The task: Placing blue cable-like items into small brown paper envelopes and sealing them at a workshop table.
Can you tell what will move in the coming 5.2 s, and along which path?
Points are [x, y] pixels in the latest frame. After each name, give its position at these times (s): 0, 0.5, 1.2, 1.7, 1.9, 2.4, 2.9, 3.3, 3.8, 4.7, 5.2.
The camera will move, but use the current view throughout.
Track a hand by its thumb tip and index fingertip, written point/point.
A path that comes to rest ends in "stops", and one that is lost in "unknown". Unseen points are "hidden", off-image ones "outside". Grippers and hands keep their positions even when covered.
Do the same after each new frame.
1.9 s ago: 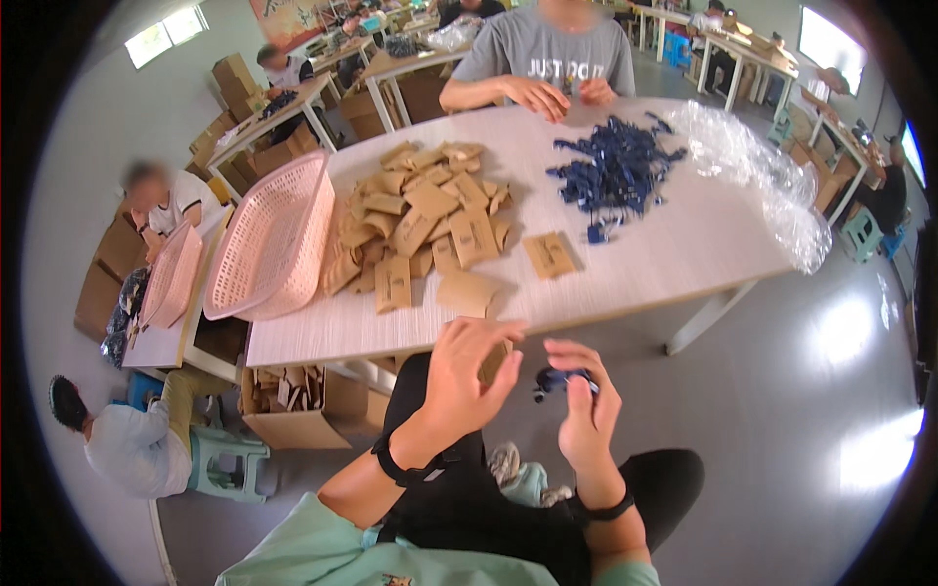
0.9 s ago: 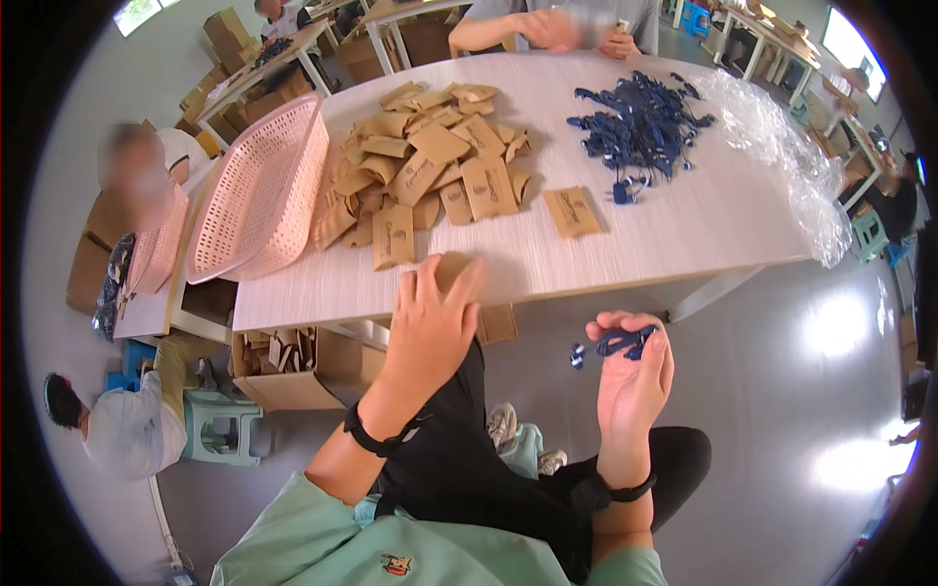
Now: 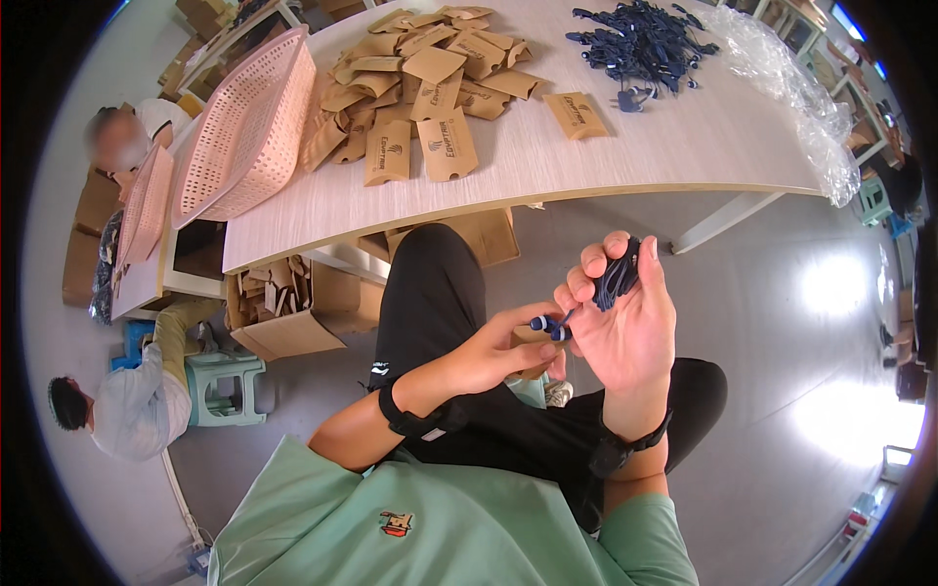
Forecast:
brown paper envelope: [529, 349] [520, 330] [513, 320] [516, 339] [514, 346] [522, 349] [515, 347] [505, 338] [518, 322] [532, 335] [527, 323]
coiled blue earphone cable: [614, 278] [609, 277] [597, 292] [595, 288] [599, 286] [597, 285] [553, 318] [552, 330] [584, 320] [577, 313] [566, 308]
left hand: [553, 341]/[570, 320] [547, 316]/[552, 303] [529, 302]/[544, 282] [527, 318]/[544, 306] [522, 324]/[545, 316] [525, 333]/[556, 327] [529, 331]/[545, 326] [529, 341]/[542, 320] [543, 333]/[558, 310] [560, 360]/[572, 330] [557, 338]/[568, 306]
right hand: [654, 239]/[620, 256] [656, 240]/[615, 254] [651, 260]/[594, 279] [644, 259]/[588, 273] [650, 256]/[593, 268] [643, 259]/[589, 264] [536, 326]/[527, 309] [522, 343]/[525, 321] [555, 333]/[560, 311] [592, 300]/[557, 304] [546, 317]/[526, 307]

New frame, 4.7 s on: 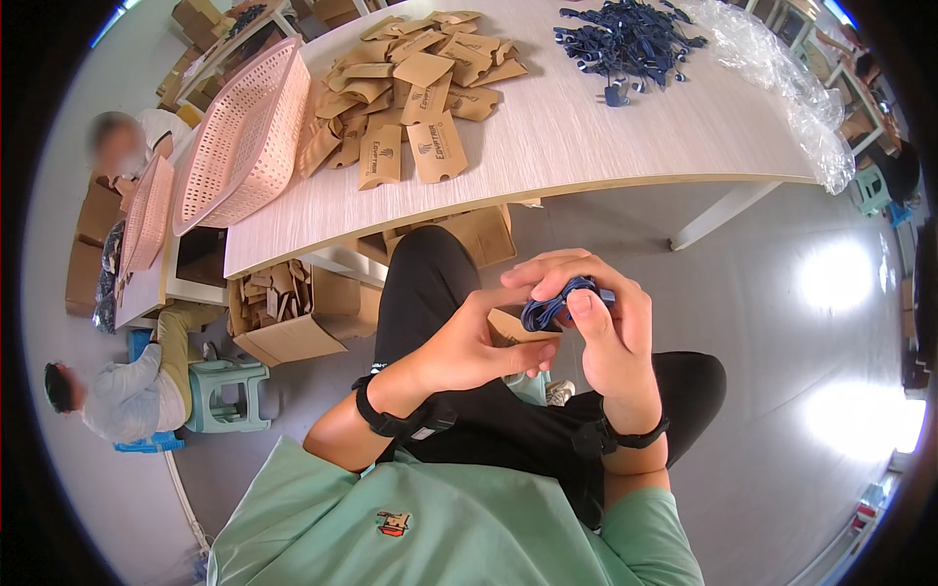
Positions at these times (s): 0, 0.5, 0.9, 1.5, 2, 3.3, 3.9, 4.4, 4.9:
brown paper envelope: [520, 328] [515, 317] [523, 326] [505, 295] [517, 167] [518, 160] [525, 121] [529, 126] [529, 130]
coiled blue earphone cable: [561, 303] [551, 299] [540, 305] [521, 215] [506, 157] hidden [522, 110] hidden hidden
left hand: [549, 353]/[562, 324] [546, 331]/[557, 300] [549, 347]/[564, 306] [535, 314]/[546, 308] [542, 180]/[552, 166] [545, 175]/[560, 160] [535, 140]/[516, 107] [518, 122]/[514, 101] [512, 121]/[538, 107]
right hand: [574, 289]/[542, 296] [530, 308]/[512, 299] [546, 274]/[494, 278] [508, 305]/[488, 273] [524, 169]/[518, 153] [520, 158]/[512, 136] [526, 118]/[534, 104] [540, 115]/[537, 108] [537, 115]/[521, 106]

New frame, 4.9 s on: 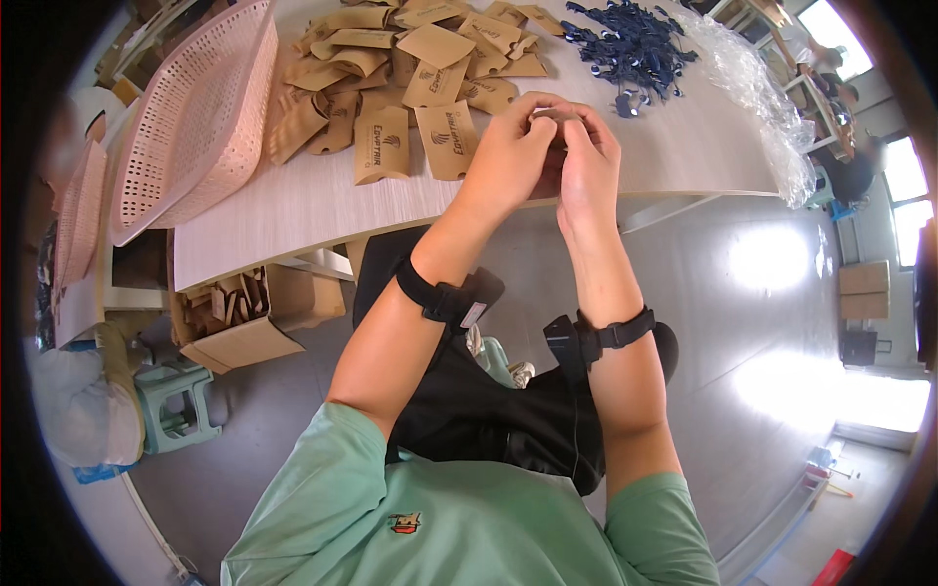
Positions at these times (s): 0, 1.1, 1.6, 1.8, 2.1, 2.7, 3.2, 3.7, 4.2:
brown paper envelope: [554, 135] [517, 278] [487, 327] [488, 326] [494, 334] [545, 319] [517, 347] [517, 338] [534, 385]
left hand: [542, 123]/[563, 110] [509, 305]/[530, 241] [494, 356]/[517, 306] [498, 351]/[521, 301] [508, 346]/[532, 301] [530, 345]/[561, 268] [523, 327]/[557, 313] [534, 344]/[552, 294] [534, 376]/[555, 333]
right hand: [566, 121]/[549, 108] [541, 293]/[548, 285] [547, 327]/[546, 328] [530, 335]/[530, 327] [532, 340]/[533, 327] [576, 312]/[568, 312] [556, 348]/[567, 285] [561, 327]/[580, 314] [574, 351]/[587, 339]

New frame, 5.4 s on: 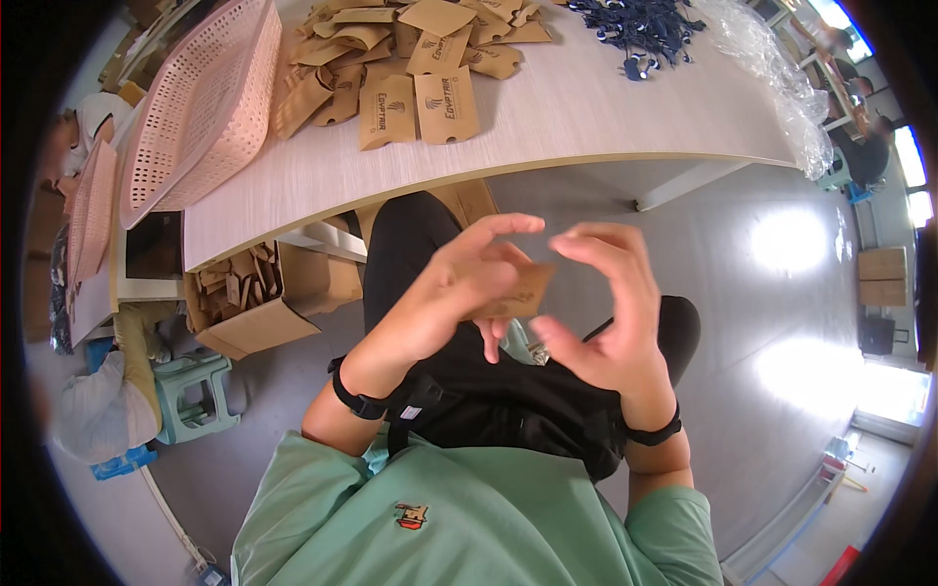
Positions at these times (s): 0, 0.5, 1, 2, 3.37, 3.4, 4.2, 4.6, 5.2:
brown paper envelope: [513, 292] [524, 279] [492, 319] [278, 196] [262, 191] stops
brown paper envelope: [446, 105] [446, 105] [446, 105] [446, 105] [408, 285] [407, 284] [380, 277] [382, 280] [389, 276]
coiled blue earphone cable: hidden hidden hidden hidden [653, 31] [661, 38] [696, 36] [714, 42] [644, 131]
left hand: [511, 268]/[536, 227] [510, 294]/[523, 234] [512, 325]/[521, 270] [304, 184]/[281, 158] [424, 299]/[429, 282] [422, 301]/[431, 284] [399, 292]/[408, 279] [398, 295]/[412, 279] [386, 285]/[427, 234]
right hand: [545, 305]/[566, 248] [541, 305]/[570, 264] [539, 291]/[551, 281] [502, 128]/[520, 98] [648, 28]/[647, 42] [659, 29]/[662, 48] [711, 40]/[706, 33] [731, 60]/[722, 50] [674, 163]/[667, 143]

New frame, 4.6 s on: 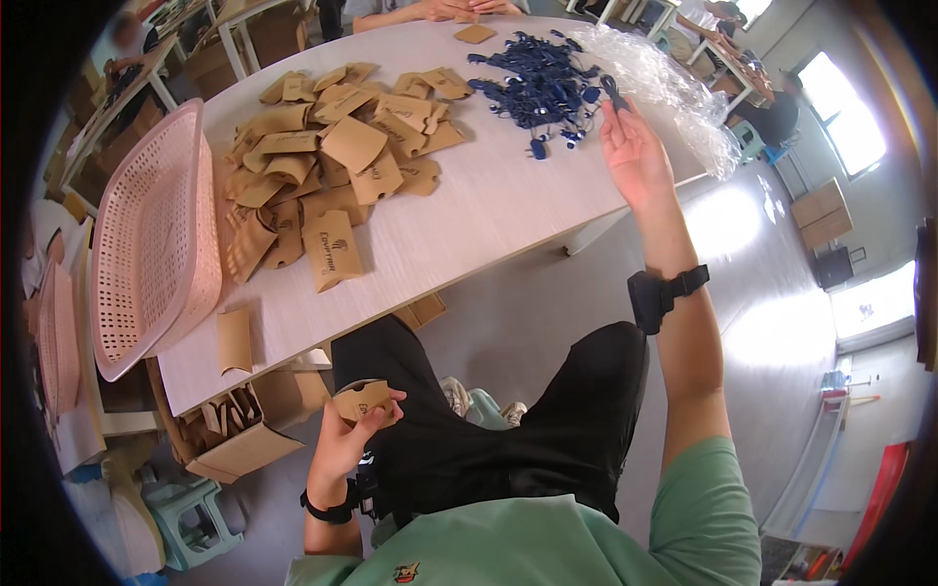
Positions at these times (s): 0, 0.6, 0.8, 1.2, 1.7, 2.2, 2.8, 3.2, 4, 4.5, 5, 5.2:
brown paper envelope: [363, 400] [377, 404] [384, 398] [415, 384] [441, 383] [447, 388] [437, 373] [436, 370] [445, 368] [475, 384] [492, 379] [468, 363]
coiled blue earphone cable: [613, 95] [563, 230] [514, 281] [476, 337] [489, 353] [484, 373] [478, 337] [482, 333] [505, 343] [545, 351] [577, 336] [613, 334]
left hand: [381, 409]/[388, 391] [380, 416]/[396, 357] [368, 415]/[417, 356] [461, 382]/[448, 358] [479, 371]/[469, 349] [462, 375]/[478, 361] [471, 358]/[473, 338] [465, 356]/[463, 325] [493, 363]/[483, 334] [519, 377]/[517, 350] [518, 366]/[529, 330] [495, 354]/[501, 309]
right hand: [630, 110]/[621, 100] [594, 250]/[584, 233] [548, 295]/[539, 273] [494, 367]/[506, 345] [504, 335]/[492, 331] [518, 355]/[513, 334] [506, 340]/[502, 333] [550, 313]/[519, 323] [519, 354]/[531, 346] [542, 353]/[513, 321] [583, 331]/[543, 327] [630, 316]/[588, 325]

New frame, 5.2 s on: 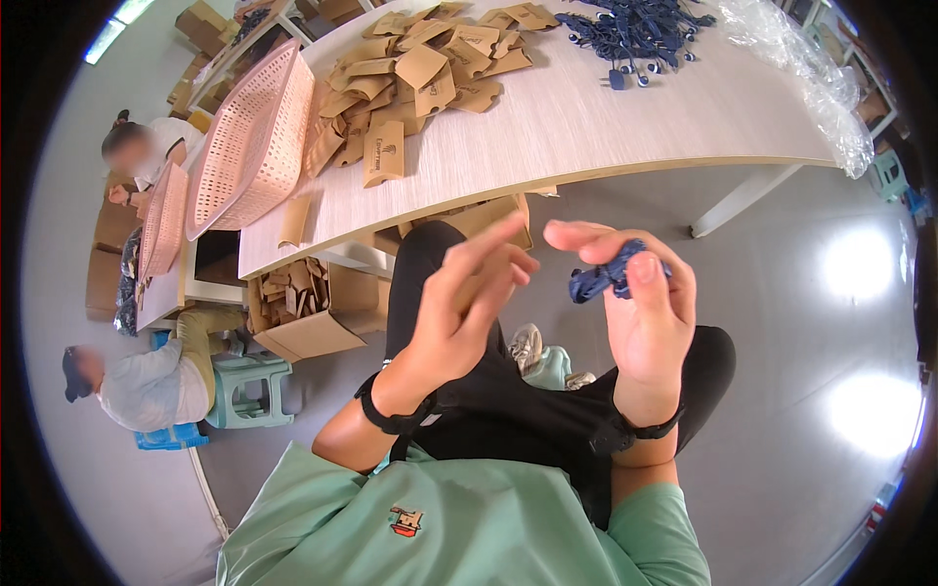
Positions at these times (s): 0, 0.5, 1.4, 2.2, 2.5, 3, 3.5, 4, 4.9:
brown paper envelope: [476, 278] [567, 359] [542, 366] [522, 358] [530, 355] [518, 353] [518, 351] [513, 349] [511, 326]
coiled blue earphone cable: [611, 274] [625, 313] [607, 315] [600, 301] [591, 299] [589, 294] [585, 288] [580, 305] [564, 288]
left hand: [499, 274]/[513, 224] [594, 360]/[610, 334] [567, 365]/[590, 343] [552, 343]/[553, 326] [546, 334]/[545, 317] [532, 332]/[553, 328] [515, 337]/[556, 326] [531, 344]/[554, 329] [531, 320]/[532, 270]
right hand: [638, 255]/[582, 254] [689, 272]/[616, 301] [668, 275]/[588, 294] [653, 275]/[580, 287] [646, 260]/[568, 282] [642, 258]/[566, 276] [625, 259]/[560, 272] [623, 272]/[555, 294] [547, 281]/[533, 269]

